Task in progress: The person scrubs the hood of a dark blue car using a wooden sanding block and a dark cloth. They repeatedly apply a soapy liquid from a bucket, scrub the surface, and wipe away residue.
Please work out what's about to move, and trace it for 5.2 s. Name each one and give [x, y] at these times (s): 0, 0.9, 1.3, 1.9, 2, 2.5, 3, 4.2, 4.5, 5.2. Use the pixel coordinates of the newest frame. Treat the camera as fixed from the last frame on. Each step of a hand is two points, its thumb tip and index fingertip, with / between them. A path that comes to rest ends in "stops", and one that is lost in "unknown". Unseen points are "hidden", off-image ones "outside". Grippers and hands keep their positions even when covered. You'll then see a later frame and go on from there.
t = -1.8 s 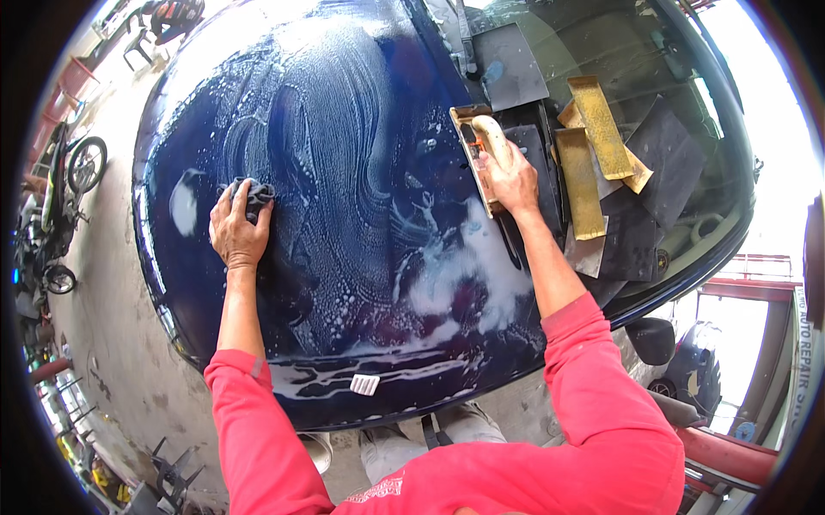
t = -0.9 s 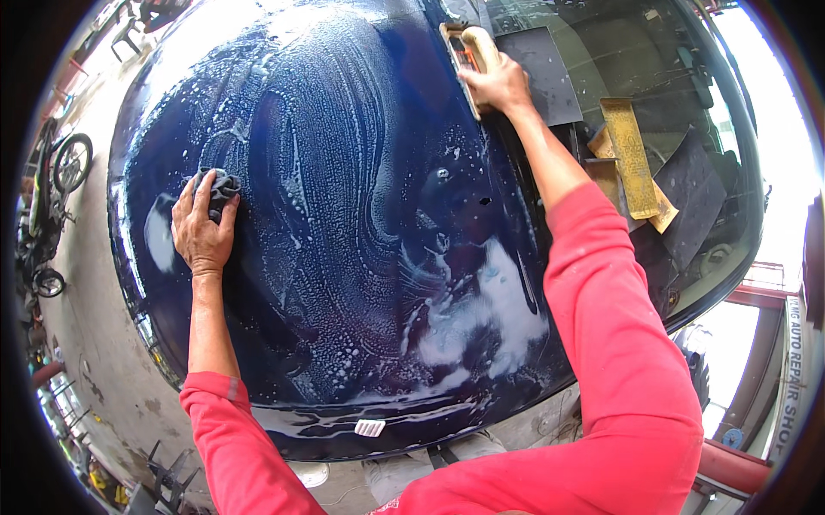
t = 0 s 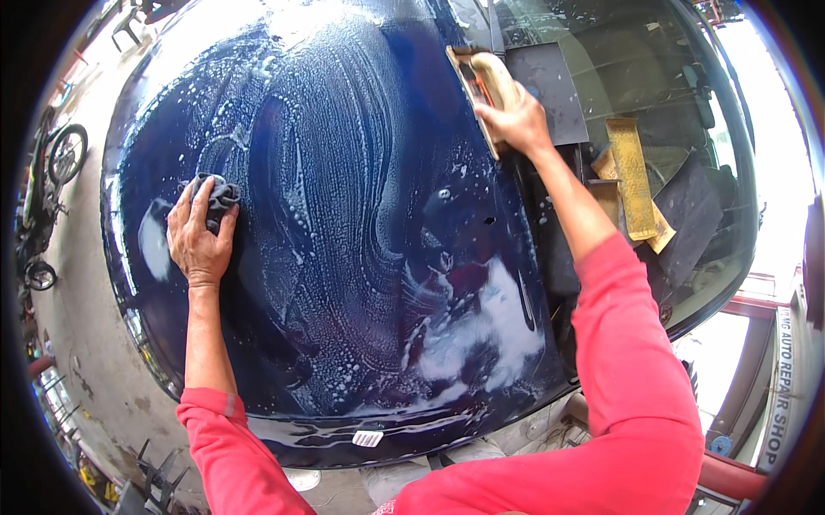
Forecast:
wooden-handled sanding block: [483, 97] [494, 114] [484, 101] [479, 74] [468, 48] [468, 52] [472, 72] [468, 57] [470, 76] [464, 33]
right hand: [469, 96]/[490, 73] [481, 123]/[499, 92] [475, 106]/[496, 85] [472, 81]/[491, 63] [457, 56]/[478, 38] [457, 58]/[487, 45] [460, 83]/[488, 62] [461, 64]/[484, 47] [459, 83]/[484, 65] [448, 45]/[475, 23]

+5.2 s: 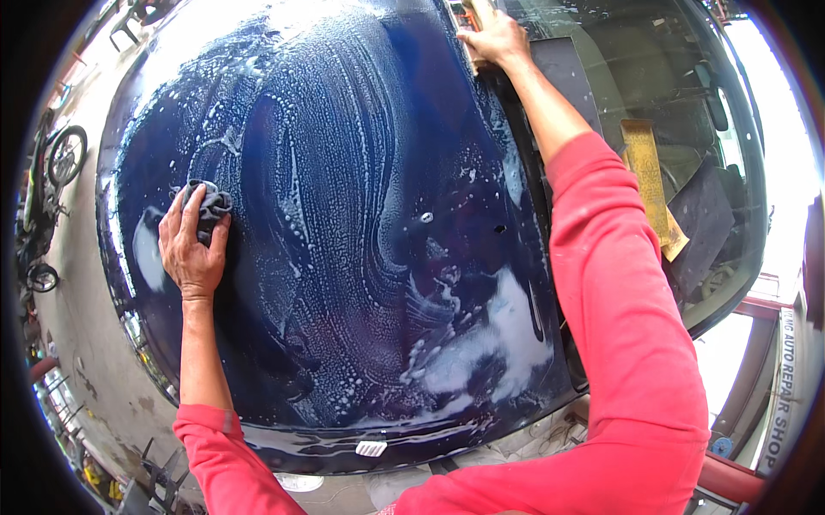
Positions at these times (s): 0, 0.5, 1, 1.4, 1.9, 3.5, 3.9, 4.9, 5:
wooden-handled sanding block: [470, 26] [474, 52] [494, 62] [505, 264] [485, 267] [519, 311] [557, 307] [467, 347] [467, 347]
dark gray cloth: [210, 203] [210, 204] [209, 205] [204, 158] [473, 34] [298, 465] [282, 468] [217, 475] [211, 467]
left hand: [220, 217]/[201, 185] [220, 215]/[201, 185] [218, 214]/[199, 185] [211, 150]/[186, 143] [461, 42]/[456, 26] [296, 453]/[297, 452] [303, 422]/[293, 430] [219, 486]/[208, 464] [208, 477]/[197, 454]
right hand: [453, 39]/[482, 16] [458, 60]/[485, 36] [487, 72]/[499, 56] [516, 277]/[505, 236] [516, 283]/[504, 251] [551, 256]/[577, 244] [601, 239]/[611, 237] [530, 246]/[551, 225] [523, 239]/[547, 218]

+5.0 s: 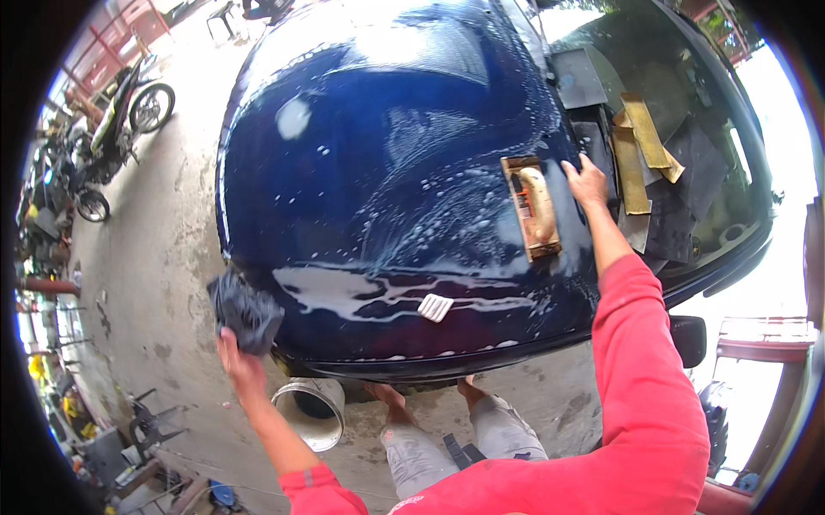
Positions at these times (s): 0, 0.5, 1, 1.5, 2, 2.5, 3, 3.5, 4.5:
wooden-handled sanding block: [531, 209] [531, 209] [531, 209] [531, 209] [472, 164] [401, 107] [404, 71] [399, 85] [393, 95]
dark gray cloth: [245, 313] [428, 80] [445, 37] [358, 141] [376, 151] stops
left hand: [230, 336]/[227, 320] [431, 97]/[421, 80] [435, 51]/[423, 41] [369, 174]/[339, 151] [462, 158]/[448, 138] [392, 98]/[380, 87] [408, 60]/[399, 49] [400, 72]/[389, 59] [393, 79]/[383, 76]
right hand: [564, 163]/[580, 158] [542, 152]/[564, 148] [546, 158]/[568, 154] [543, 155]/[565, 151] [532, 144]/[556, 136] [519, 113]/[548, 105] [521, 117]/[551, 107] [522, 115]/[552, 105] [517, 111]/[554, 106]

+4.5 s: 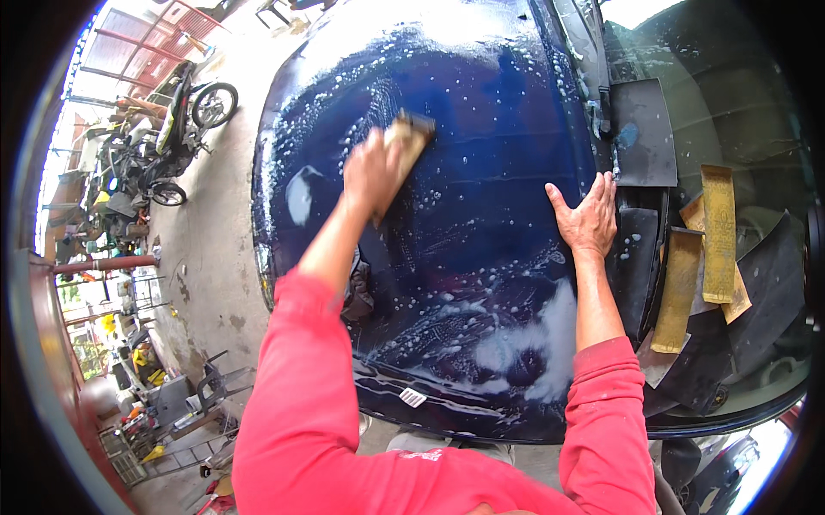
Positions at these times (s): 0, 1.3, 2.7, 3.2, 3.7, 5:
wooden-handled sanding block: [398, 165] [374, 104] [354, 124] [351, 134] [362, 126] [396, 195]
left hand: [395, 146]/[386, 139] [373, 88]/[365, 87] [367, 115]/[346, 113] [352, 111]/[336, 119] [362, 100]/[347, 109] [392, 178]/[388, 165]

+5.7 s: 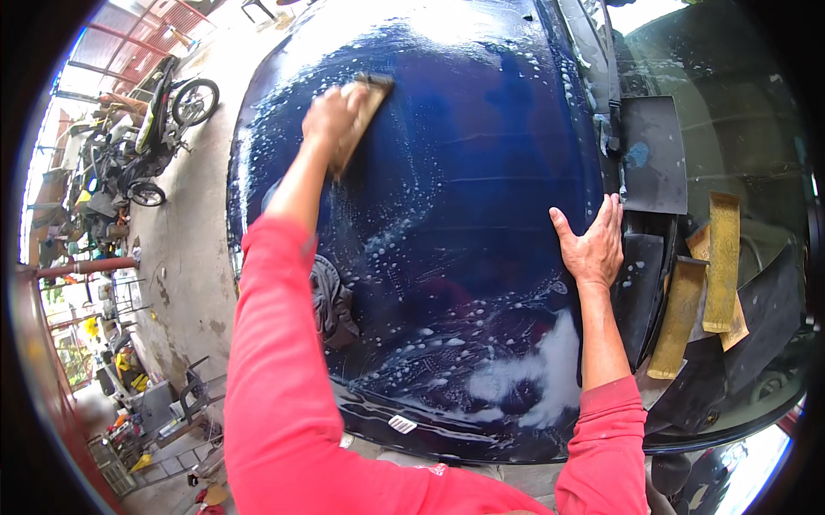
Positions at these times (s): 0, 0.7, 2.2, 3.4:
wooden-handled sanding block: [356, 122] [350, 154] [445, 72] [459, 173]
left hand: [365, 99]/[345, 101] [358, 147]/[343, 131] [446, 62]/[441, 45] [453, 147]/[448, 125]

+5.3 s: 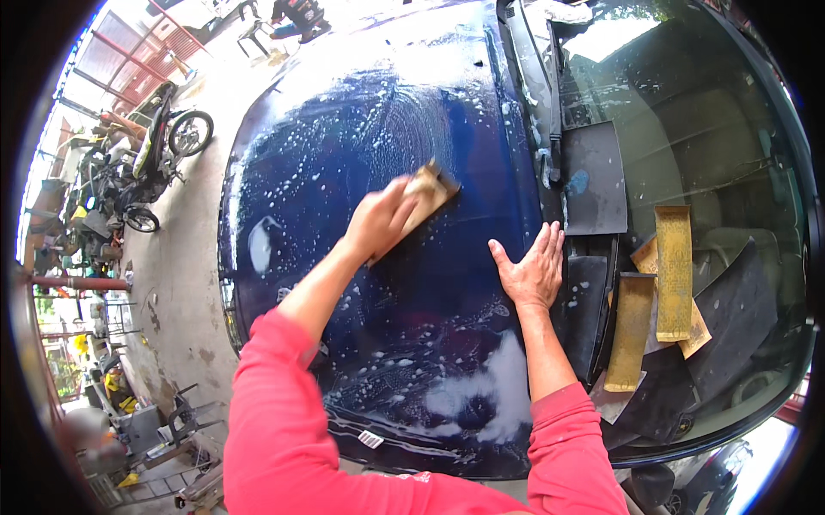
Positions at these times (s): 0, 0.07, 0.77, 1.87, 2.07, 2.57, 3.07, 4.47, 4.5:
wooden-handled sanding block: [412, 209] [406, 214] [400, 117] [396, 147] [381, 209] [402, 216] [416, 218] [476, 265] [476, 265]
dark gray cloth: [318, 350] [318, 350] [318, 350] [318, 350] [318, 350] [318, 350] [318, 350] [403, 222] [376, 232]
left hand: [414, 180]/[415, 157] [403, 205]/[401, 185] [398, 95]/[391, 97] [390, 141]/[390, 125] [377, 203]/[374, 188] [398, 209]/[399, 191] [414, 209]/[410, 190] [429, 210]/[431, 195] [403, 218]/[396, 196]

